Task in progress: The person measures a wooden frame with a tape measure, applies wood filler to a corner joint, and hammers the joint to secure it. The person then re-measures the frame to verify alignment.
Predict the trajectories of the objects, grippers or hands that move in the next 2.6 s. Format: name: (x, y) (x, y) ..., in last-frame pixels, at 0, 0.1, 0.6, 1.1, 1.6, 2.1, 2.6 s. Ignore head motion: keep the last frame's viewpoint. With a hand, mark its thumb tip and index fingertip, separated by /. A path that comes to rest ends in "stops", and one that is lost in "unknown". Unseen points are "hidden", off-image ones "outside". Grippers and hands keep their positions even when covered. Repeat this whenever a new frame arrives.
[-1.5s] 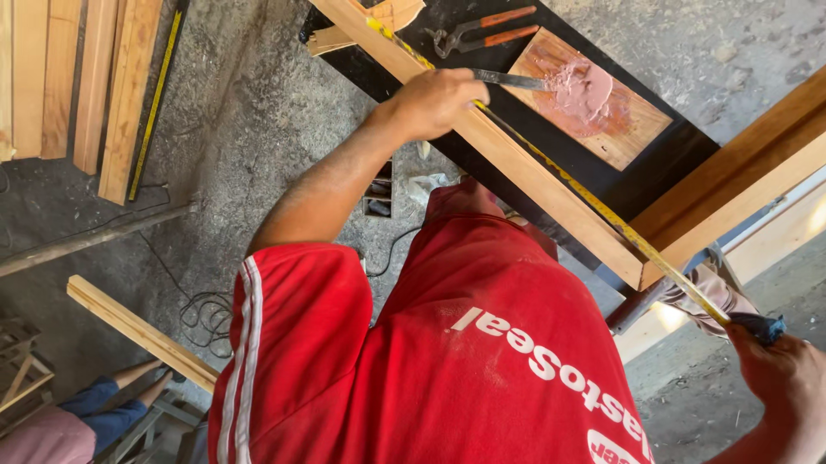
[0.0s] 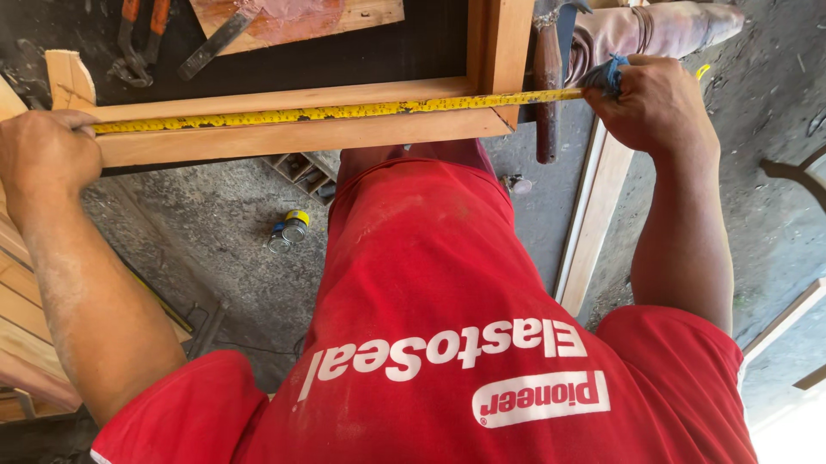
yellow tape measure: (361, 111) (363, 109) (356, 106) (360, 106) (381, 74) (358, 108) (41, 92)
left hand: (74, 133)/(90, 121) (73, 132)/(89, 120) (52, 124)/(67, 114) (52, 125)/(68, 111) (32, 66)/(55, 51) (310, 98)/(321, 81) outside
right hand: (588, 91)/(607, 96) (589, 92)/(606, 97) (579, 91)/(599, 100) (576, 95)/(600, 107) (590, 117)/(606, 66) (345, 152)/(340, 62) (568, 120)/(598, 113)

